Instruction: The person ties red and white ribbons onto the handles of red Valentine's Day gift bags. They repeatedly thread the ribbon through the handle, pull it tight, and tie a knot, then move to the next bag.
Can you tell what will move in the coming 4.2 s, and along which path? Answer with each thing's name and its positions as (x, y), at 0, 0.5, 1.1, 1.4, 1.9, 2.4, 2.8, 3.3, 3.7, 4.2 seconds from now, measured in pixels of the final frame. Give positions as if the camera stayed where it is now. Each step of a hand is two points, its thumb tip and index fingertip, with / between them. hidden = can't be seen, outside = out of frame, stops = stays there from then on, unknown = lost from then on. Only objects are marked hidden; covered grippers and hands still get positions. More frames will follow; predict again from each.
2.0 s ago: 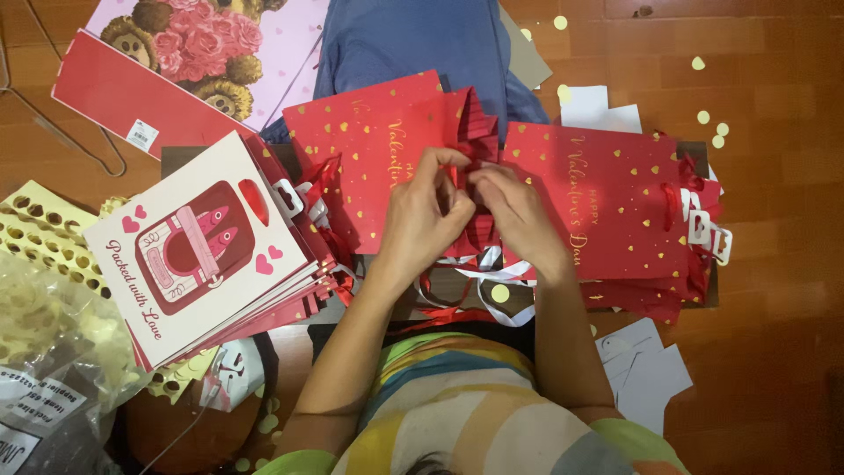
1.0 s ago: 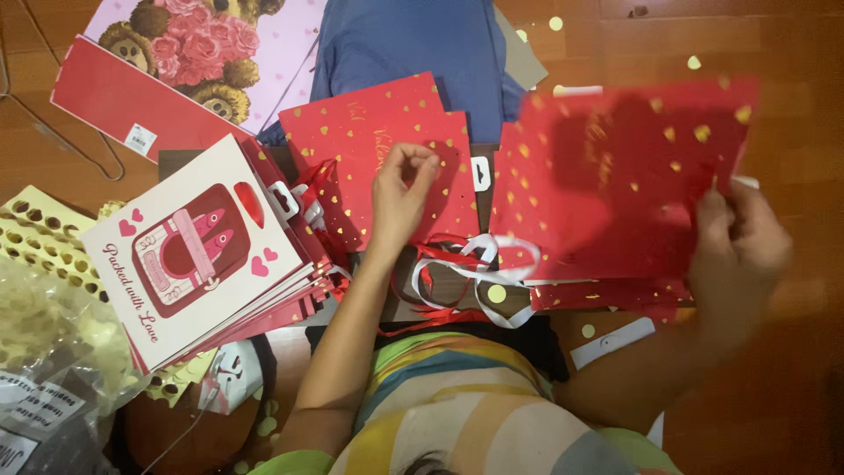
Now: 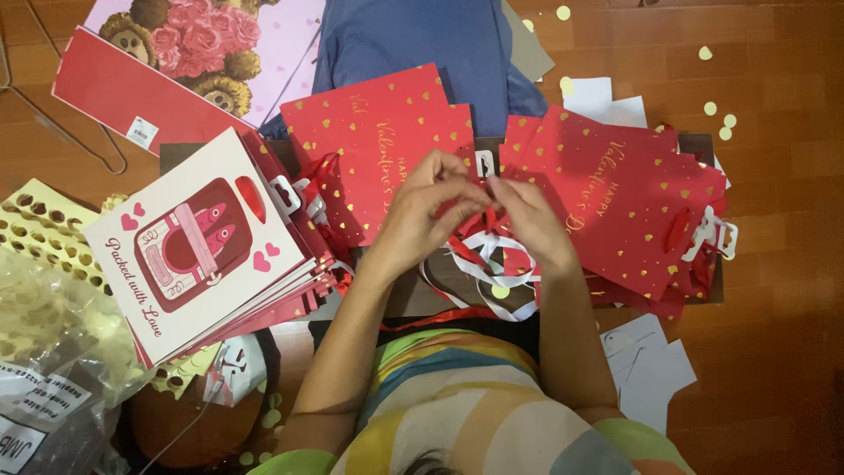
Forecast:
red ribbon: (488, 215) (502, 199) (514, 216) (538, 211) (507, 224) (469, 219) (468, 219) (467, 211) (458, 167) (438, 149)
left hand: (481, 211)/(487, 199) (495, 234)/(504, 223) (495, 235)/(494, 214) (488, 190)/(459, 158) (461, 188)/(449, 162) (447, 200)/(446, 172) (455, 199)/(454, 175) (456, 191)/(453, 188) (407, 148)/(401, 152) (381, 125)/(377, 133)
right hand: (495, 180)/(479, 198) (507, 174)/(499, 168) (532, 164)/(523, 164) (530, 163)/(523, 163) (487, 171)/(482, 170) (469, 197)/(471, 198) (473, 196)/(472, 194) (481, 183)/(487, 178) (476, 181)/(493, 138) (475, 196)/(461, 174)

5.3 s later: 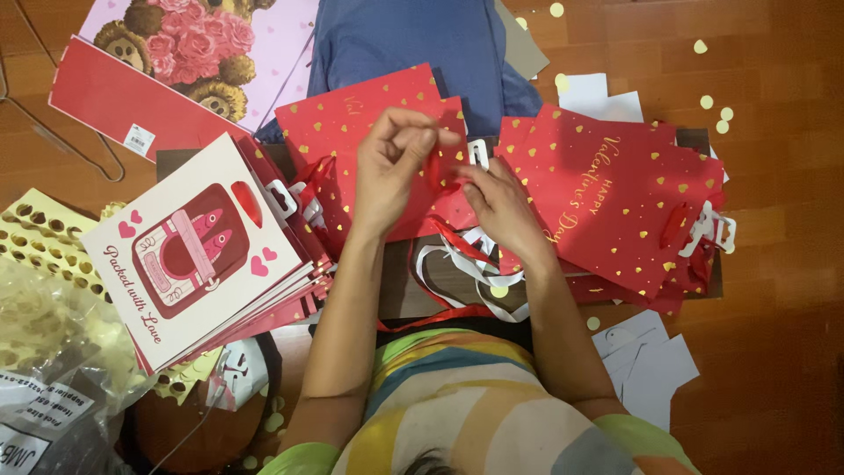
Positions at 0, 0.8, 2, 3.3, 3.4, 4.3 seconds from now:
red ribbon: (434, 165) (421, 166) (442, 189) (464, 173) (465, 173) (458, 172)
left hand: (428, 132)/(430, 123) (367, 114)/(369, 104) (450, 157)/(443, 161) (454, 155)/(447, 162) (473, 175)/(449, 168) (450, 197)/(438, 186)
right hand: (465, 186)/(459, 171) (467, 208)/(465, 200) (466, 187)/(463, 152) (551, 141)/(547, 133) (552, 141)/(548, 134) (482, 202)/(467, 208)

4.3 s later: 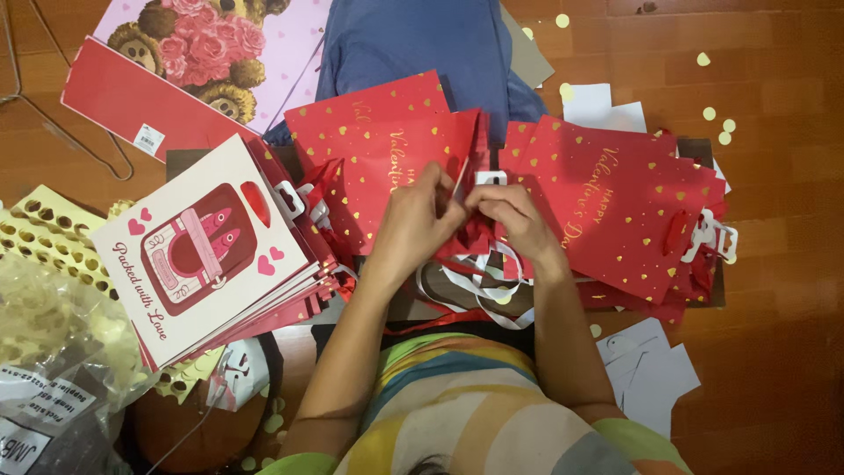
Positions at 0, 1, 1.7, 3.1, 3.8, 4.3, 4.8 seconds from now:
red Valentine's gift bag: (411, 185) (423, 198) (597, 182) stops
red Valentine's gift bag: (363, 116) (363, 116) (382, 155) stops
red ribbon: (462, 178) hidden (658, 198) stops
red ribbon: (452, 249) (452, 249) (452, 249) (450, 238) (450, 234) stops
left hand: (454, 203)/(442, 191) (500, 232)/(501, 214) (476, 175)/(444, 112) (432, 165)/(424, 156) (427, 172)/(429, 169) (426, 166)/(429, 156) (439, 174)/(436, 172)
right hand: (485, 208)/(470, 214) (511, 186)/(535, 128) (523, 225)/(521, 209) (455, 163)/(451, 154) (455, 174)/(457, 168) (454, 177)/(456, 170) (457, 164)/(461, 163)

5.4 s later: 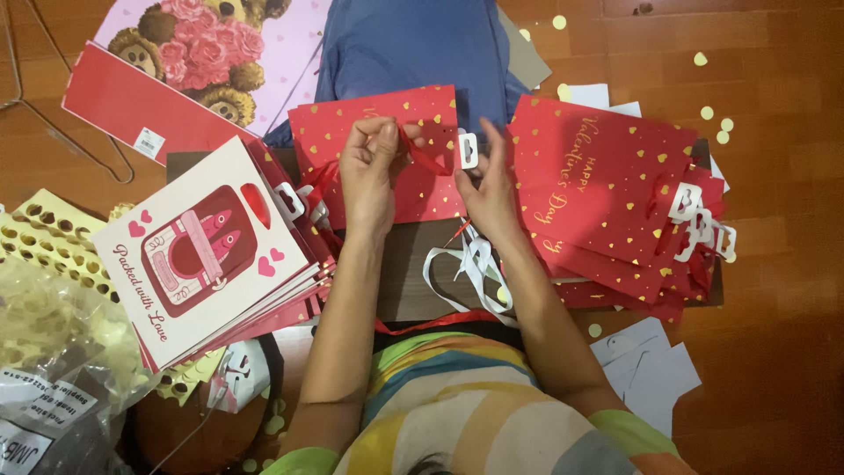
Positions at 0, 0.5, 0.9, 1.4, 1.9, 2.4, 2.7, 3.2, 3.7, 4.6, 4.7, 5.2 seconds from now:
red Valentine's gift bag: (384, 157) (387, 157) (387, 155) (386, 154) (386, 156) (387, 160) (387, 162) (386, 163) (386, 165) (395, 170) stops
red ribbon: (425, 156) (427, 159) (418, 142) (423, 146) (438, 167) (431, 190) (432, 201) (428, 199) (427, 198) (453, 165) stops
left hand: (388, 124)/(393, 124) (388, 115)/(392, 114) (369, 109)/(373, 107) (390, 110)/(385, 115) (421, 112)/(420, 112) (436, 137)/(437, 135) (437, 146)/(440, 143) (439, 140)/(434, 139) (440, 142)/(440, 142) (443, 153)/(446, 148) (441, 159)/(446, 151) (441, 164)/(442, 149)
right hand: (461, 172)/(478, 136) (466, 187)/(451, 187) (463, 175)/(468, 152) (462, 174)/(455, 165) (465, 190)/(450, 183) (463, 190)/(461, 134) (464, 195)/(457, 133) (476, 147)/(456, 135) (456, 154)/(453, 143) (496, 157)/(501, 137) (490, 176)/(491, 167) (471, 198)/(473, 185)

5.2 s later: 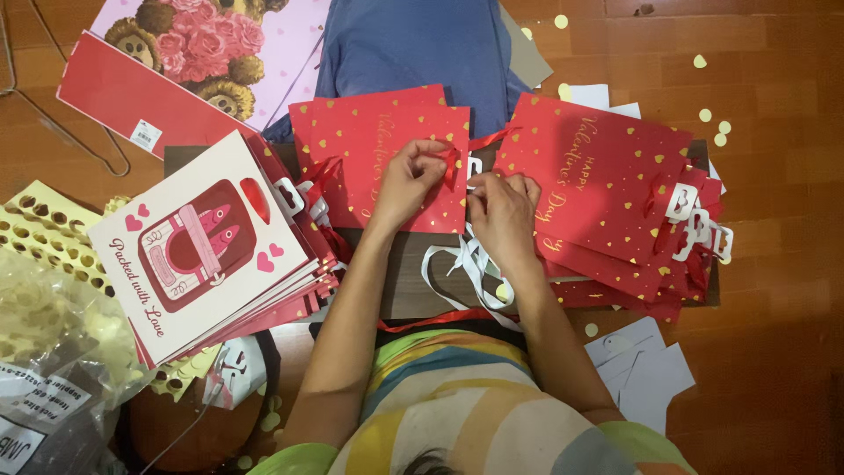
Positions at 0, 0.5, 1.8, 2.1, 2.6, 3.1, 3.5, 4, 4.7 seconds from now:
red Valentine's gift bag: (393, 168) (393, 168) (445, 176) (552, 160) (578, 172) stops
red Valentine's gift bag: hidden hidden (367, 148) (367, 148) (381, 162) (382, 162) (380, 158) (373, 158) (373, 156)
red ribbon: (452, 165) (454, 167) (507, 222) (556, 210) (642, 190) stops
red ribbon: (444, 317) (444, 317) (444, 317) (444, 317) (444, 317) (444, 317) (416, 338) (455, 217) (457, 243)
left hand: (442, 164)/(443, 149) (441, 164)/(442, 149) (482, 228)/(484, 162) (443, 152)/(442, 130) (466, 185)/(439, 129) (444, 181)/(431, 142) (435, 176)/(428, 146) stops
right hand: (472, 198)/(474, 185) (475, 219)/(471, 220) (487, 201)/(507, 151) (617, 204)/(627, 161) (558, 249)/(558, 222) (445, 316)/(446, 308) (428, 336)/(420, 329) (469, 217)/(473, 207) (462, 221)/(469, 208)

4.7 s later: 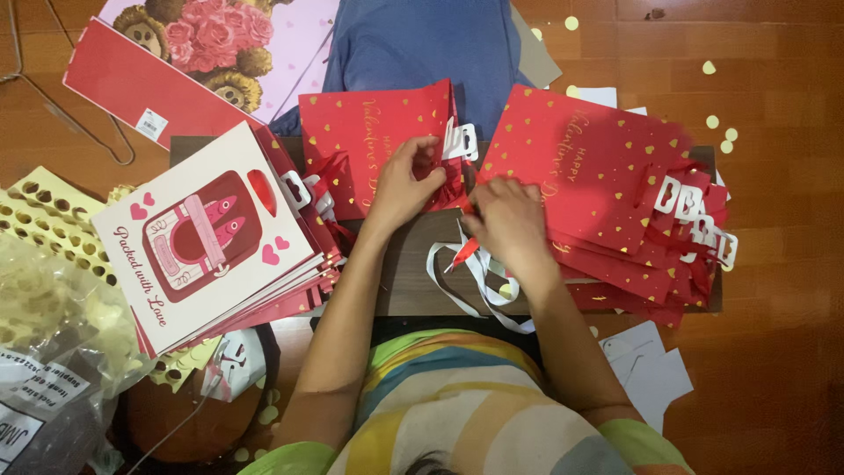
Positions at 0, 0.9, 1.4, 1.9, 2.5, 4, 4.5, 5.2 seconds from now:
red ribbon: (466, 237) (459, 215) (453, 208) (454, 213) (456, 220) (436, 140) (415, 129) (433, 172)
left hand: (440, 172)/(434, 141) (436, 171)/(436, 148) (435, 170)/(436, 150) (435, 173)/(435, 152) (440, 172)/(439, 156) (398, 130)/(397, 127) (354, 106)/(359, 107) (408, 113)/(417, 107)
right hand: (467, 218)/(474, 205) (455, 165)/(457, 162) (468, 149)/(482, 146) (453, 171)/(458, 167) (462, 167)/(461, 163) (460, 168)/(455, 152) (458, 172)/(450, 145) (464, 179)/(461, 137)

